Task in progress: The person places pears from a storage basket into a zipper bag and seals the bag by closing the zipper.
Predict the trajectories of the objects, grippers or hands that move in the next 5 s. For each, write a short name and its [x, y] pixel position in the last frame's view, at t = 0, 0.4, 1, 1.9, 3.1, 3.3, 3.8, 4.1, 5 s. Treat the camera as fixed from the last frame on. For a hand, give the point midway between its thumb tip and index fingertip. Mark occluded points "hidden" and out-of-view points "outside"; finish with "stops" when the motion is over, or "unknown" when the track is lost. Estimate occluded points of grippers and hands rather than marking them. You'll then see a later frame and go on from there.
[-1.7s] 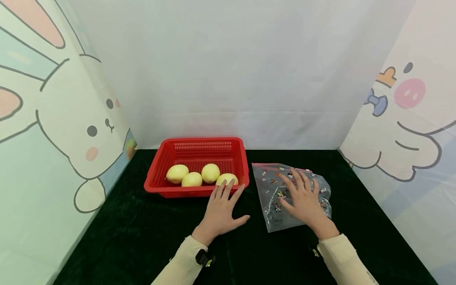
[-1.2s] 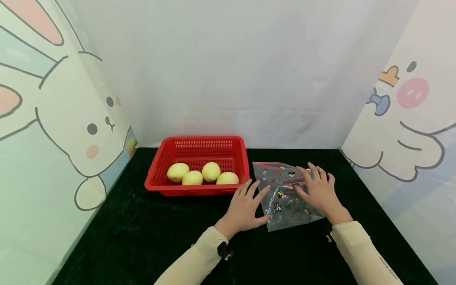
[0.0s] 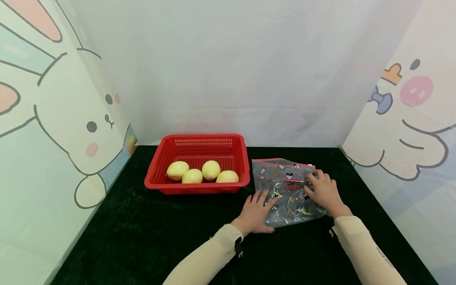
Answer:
clear printed zipper bag: [291, 192] [290, 191] [294, 182] [286, 187] [287, 198] [286, 197] [281, 195] [277, 197] [273, 198]
left hand: [279, 216] [279, 200] [271, 162] [258, 160] [273, 175] [273, 176] [264, 166] [259, 175] [244, 183]
right hand: [308, 184] [310, 179] [318, 181] [315, 191] [280, 168] [283, 171] [289, 178] [291, 191] [305, 191]

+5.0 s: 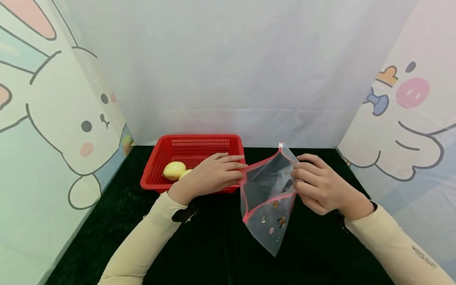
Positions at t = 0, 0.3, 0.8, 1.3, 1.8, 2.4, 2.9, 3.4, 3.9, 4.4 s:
clear printed zipper bag: [269, 199] [269, 203] [269, 195] [279, 188] [292, 191] [279, 199] stops
left hand: [241, 184] [235, 182] [230, 183] [238, 186] [258, 204] [244, 211] [243, 210] [216, 181] [191, 167] [182, 165]
right hand: [302, 192] [309, 184] [313, 176] [318, 166] [303, 175] [283, 188] [281, 187] [286, 188] stops

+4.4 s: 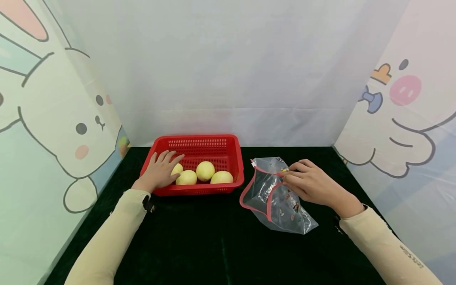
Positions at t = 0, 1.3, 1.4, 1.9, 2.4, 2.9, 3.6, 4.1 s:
pale yellow pear: [175, 170] [174, 170] [174, 170] [173, 170] [173, 164] [181, 156] [220, 169] [246, 184]
left hand: [179, 166] [174, 171] [173, 171] [172, 172] [172, 164] [181, 157] [220, 172] [246, 190]

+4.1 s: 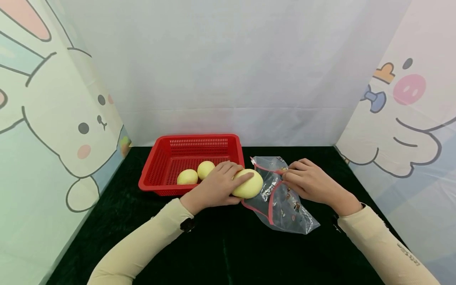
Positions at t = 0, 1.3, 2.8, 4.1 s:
pale yellow pear: [247, 184] [254, 194] [290, 213] [290, 213]
left hand: [248, 189] [258, 200] [256, 196] [201, 169]

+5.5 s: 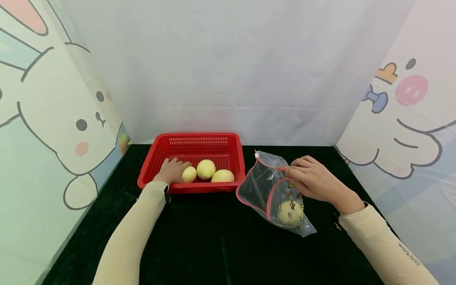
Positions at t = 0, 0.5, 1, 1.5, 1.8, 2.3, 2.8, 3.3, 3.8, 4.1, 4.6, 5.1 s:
pale yellow pear: [187, 174] [187, 169] [195, 159] [215, 163] [231, 169] [254, 184] [259, 196] [258, 201] [262, 204] [271, 202] stops
left hand: [190, 174] [188, 170] [196, 161] [218, 165] [235, 172] [258, 190] [264, 203] [260, 207] [259, 205] [259, 204] [262, 200] [258, 199]

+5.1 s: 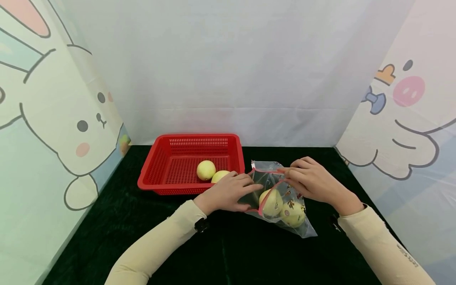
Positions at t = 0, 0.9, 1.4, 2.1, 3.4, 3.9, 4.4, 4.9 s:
pale yellow pear: [206, 170] [206, 170] [206, 170] [206, 170] [206, 170] [205, 167] [208, 162] [217, 165]
left hand: [257, 200] [239, 186] [222, 171] [212, 166] [207, 171] [207, 168] [209, 162] [219, 167]

